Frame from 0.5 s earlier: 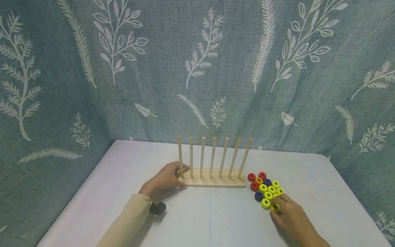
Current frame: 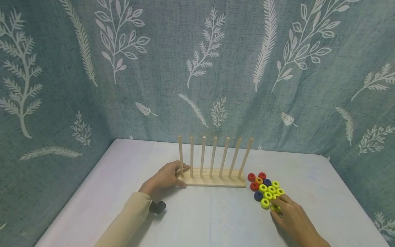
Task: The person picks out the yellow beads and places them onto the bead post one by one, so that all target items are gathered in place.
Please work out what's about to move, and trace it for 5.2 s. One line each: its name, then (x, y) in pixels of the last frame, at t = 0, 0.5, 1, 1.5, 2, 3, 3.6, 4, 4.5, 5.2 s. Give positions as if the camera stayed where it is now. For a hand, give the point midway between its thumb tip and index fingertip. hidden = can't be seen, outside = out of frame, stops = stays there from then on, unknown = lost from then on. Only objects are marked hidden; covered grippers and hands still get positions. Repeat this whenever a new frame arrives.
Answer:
yellow bead: (275, 208) (275, 201) (269, 192) (252, 178) (239, 160) (208, 143) (191, 137) (187, 134) (183, 134) (180, 137)
right hand: (264, 207) (264, 201) (257, 190) (242, 177) (230, 161) (197, 145) (180, 139) (177, 135) (172, 135) (172, 139)

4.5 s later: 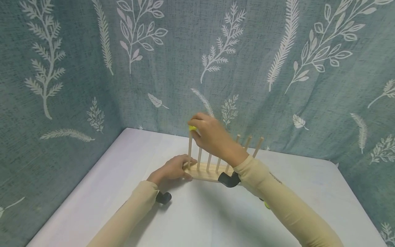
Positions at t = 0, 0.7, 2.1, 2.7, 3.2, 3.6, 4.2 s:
yellow bead: (193, 128) (189, 131) (188, 167) stops
right hand: (184, 128) (183, 131) (256, 133) (277, 163) (271, 182) (264, 196) (260, 203)

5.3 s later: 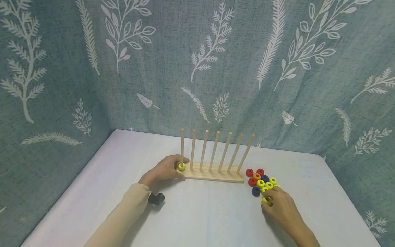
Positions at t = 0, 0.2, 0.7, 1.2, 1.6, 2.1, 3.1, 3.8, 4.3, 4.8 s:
yellow bead: (266, 200) (267, 197) (268, 188) (260, 178) (254, 173) (240, 167) (228, 158) (214, 150) (204, 146) (198, 140)
right hand: (256, 200) (258, 197) (259, 188) (252, 180) (245, 173) (231, 168) (219, 161) (205, 152) (194, 146) (189, 141)

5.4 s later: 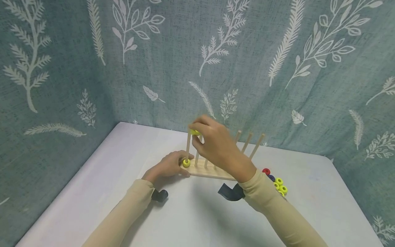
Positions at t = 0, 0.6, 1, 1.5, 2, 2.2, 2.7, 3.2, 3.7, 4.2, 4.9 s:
yellow bead: (195, 132) (188, 127) (186, 125) (187, 123) (187, 123) (187, 122) (189, 125) (186, 159) stops
right hand: (187, 132) (181, 126) (180, 125) (180, 123) (180, 122) (181, 122) (182, 126) (183, 123) (212, 123) (263, 130) (279, 173)

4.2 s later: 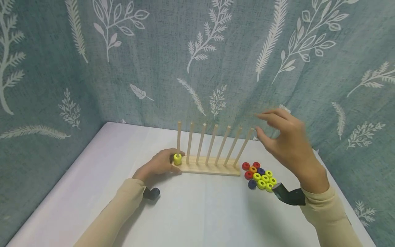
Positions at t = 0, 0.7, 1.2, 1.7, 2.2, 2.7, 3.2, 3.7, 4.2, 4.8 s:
yellow bead: (270, 187) (270, 187) (270, 187) (269, 187) (270, 189) (273, 191) (276, 189) (273, 185) (266, 178) (254, 169)
right hand: (251, 125) (268, 166) (265, 183) (262, 187) (262, 189) (264, 190) (266, 189) (264, 184) (258, 177) (247, 168)

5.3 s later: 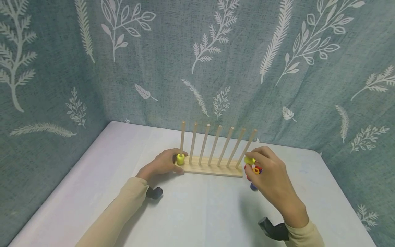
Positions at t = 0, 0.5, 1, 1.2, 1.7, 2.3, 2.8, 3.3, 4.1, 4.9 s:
yellow bead: (250, 161) (240, 154) (233, 147) (227, 145) (217, 139) (205, 130) (199, 125) (194, 121) (184, 121) (181, 153)
right hand: (241, 160) (232, 154) (224, 148) (219, 146) (208, 140) (198, 131) (192, 126) (186, 120) (176, 122) (176, 121)

